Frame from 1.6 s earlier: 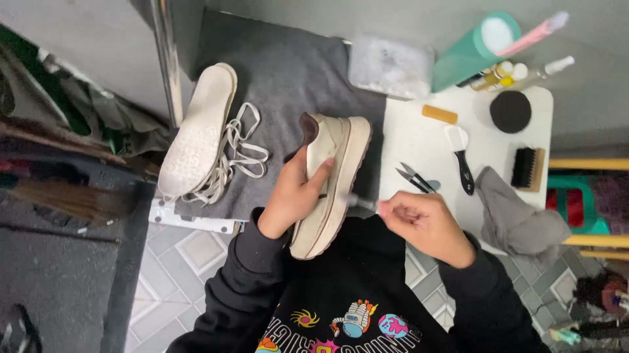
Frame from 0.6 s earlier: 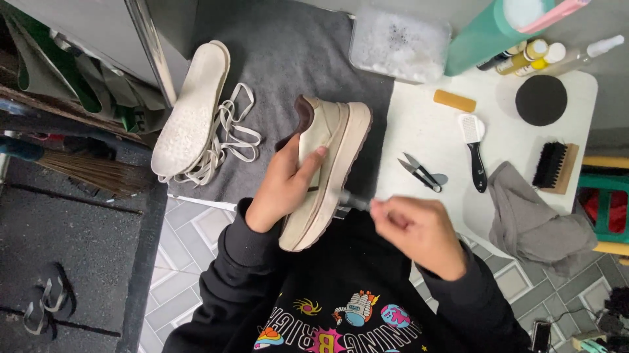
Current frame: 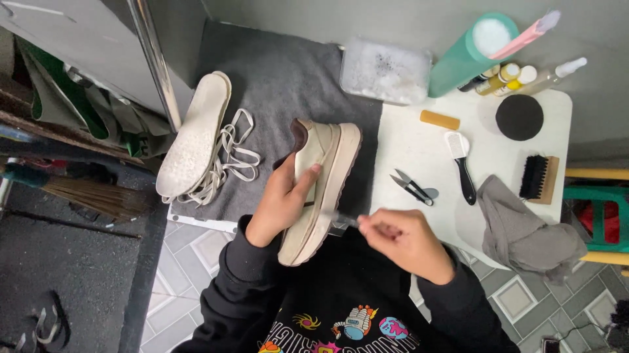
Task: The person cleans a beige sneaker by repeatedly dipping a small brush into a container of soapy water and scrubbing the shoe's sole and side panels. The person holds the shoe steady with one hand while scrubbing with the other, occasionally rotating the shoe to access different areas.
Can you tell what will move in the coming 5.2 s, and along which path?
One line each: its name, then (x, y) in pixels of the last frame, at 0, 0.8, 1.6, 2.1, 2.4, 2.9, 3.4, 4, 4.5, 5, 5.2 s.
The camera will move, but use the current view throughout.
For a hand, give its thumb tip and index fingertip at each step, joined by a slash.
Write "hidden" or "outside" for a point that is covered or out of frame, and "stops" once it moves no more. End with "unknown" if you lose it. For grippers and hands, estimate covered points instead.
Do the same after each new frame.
small gray toothbrush: (350, 222) (349, 234) (346, 237) (357, 221) (346, 243) (353, 227) (347, 246) (351, 234) (351, 225) (351, 221) (356, 213)
right hand: (361, 231)/(363, 239) (363, 244)/(367, 254) (360, 241)/(371, 255) (368, 233)/(377, 243) (356, 251)/(362, 259) (364, 240)/(369, 246) (357, 249)/(363, 260) (362, 240)/(368, 249) (363, 235)/(364, 241) (362, 229)/(362, 234) (363, 221)/(364, 225)

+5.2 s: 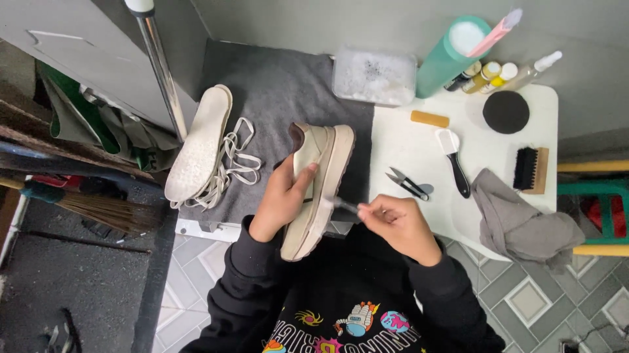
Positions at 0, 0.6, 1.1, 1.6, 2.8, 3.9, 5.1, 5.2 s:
small gray toothbrush: (353, 208) (355, 206) (357, 200) (352, 200) (365, 184) (368, 169) (382, 122) (391, 98)
right hand: (361, 215)/(361, 218) (362, 214)/(365, 219) (364, 210)/(366, 215) (361, 208)/(362, 210) (372, 194)/(373, 193) (381, 178)/(381, 183) (389, 131)/(390, 132) (402, 109)/(404, 109)

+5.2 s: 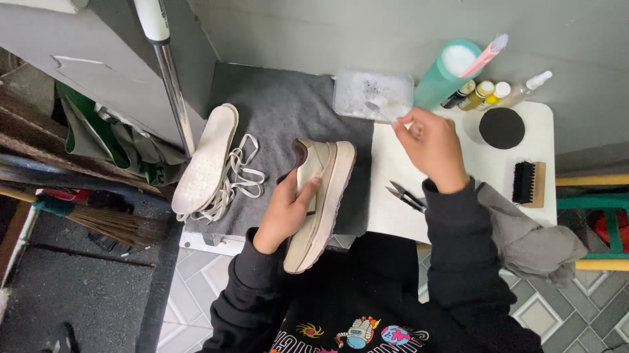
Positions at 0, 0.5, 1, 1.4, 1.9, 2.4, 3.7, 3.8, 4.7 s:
beige sneaker: (319, 203) (320, 203) (319, 183) stops
small gray toothbrush: (389, 116) (387, 92) (386, 101) (356, 200) (351, 200) (346, 220) (345, 216) (348, 205) (349, 207)
left hand: (318, 173)/(319, 172) (316, 174)/(319, 172) (315, 154)/(318, 150) (311, 155)/(310, 148) (312, 155)/(312, 148) (312, 157)/(311, 152) stops
right hand: (400, 127)/(402, 126) (397, 96)/(395, 96) (397, 111)/(398, 106) (370, 207)/(367, 207) (364, 207)/(368, 212) (358, 226)/(365, 230) (355, 221)/(360, 227) (360, 213)/(363, 221) (358, 213)/(365, 223)

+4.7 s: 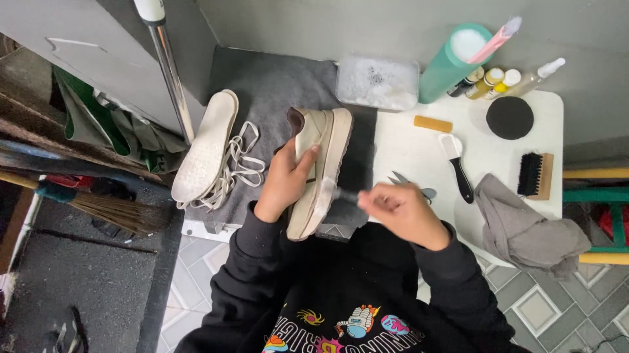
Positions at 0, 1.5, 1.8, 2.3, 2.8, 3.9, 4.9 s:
small gray toothbrush: (351, 196) (358, 183) (352, 195) (348, 203) (354, 178) (358, 168) (356, 167)
right hand: (360, 202)/(368, 212) (366, 192)/(370, 198) (359, 199)/(364, 204) (358, 205)/(362, 207) (362, 184)/(365, 189) (368, 176)/(370, 178) (365, 174)/(366, 176)

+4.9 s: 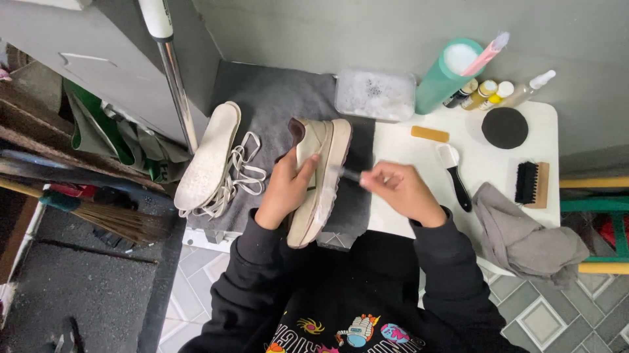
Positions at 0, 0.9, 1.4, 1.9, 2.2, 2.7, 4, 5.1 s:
small gray toothbrush: (355, 176) (355, 187) (361, 172) (354, 200) (354, 198) (351, 209) stops
right hand: (363, 182)/(365, 185) (362, 189)/(366, 193) (371, 179)/(373, 181) (363, 204)/(365, 206) (364, 205)/(367, 209) (364, 215)/(367, 218) stops

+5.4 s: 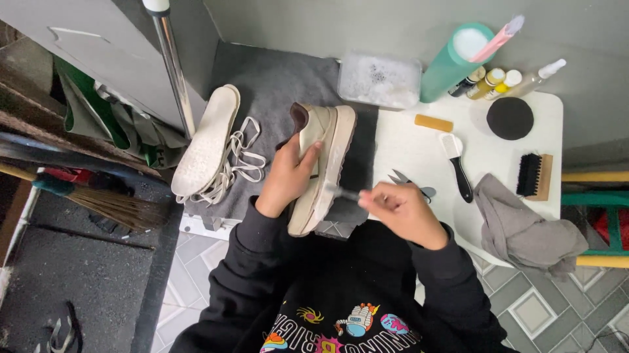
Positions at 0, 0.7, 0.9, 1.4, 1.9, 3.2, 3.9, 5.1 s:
small gray toothbrush: (352, 195) (350, 205) (349, 204) (350, 202) (357, 169) (358, 164) (355, 184) (345, 224)
right hand: (366, 204)/(368, 208) (359, 206)/(364, 208) (358, 207)/(363, 211) (358, 204)/(364, 207) (367, 174)/(368, 178) (366, 169)/(369, 173) (363, 188)/(368, 191) (357, 232)/(359, 234)

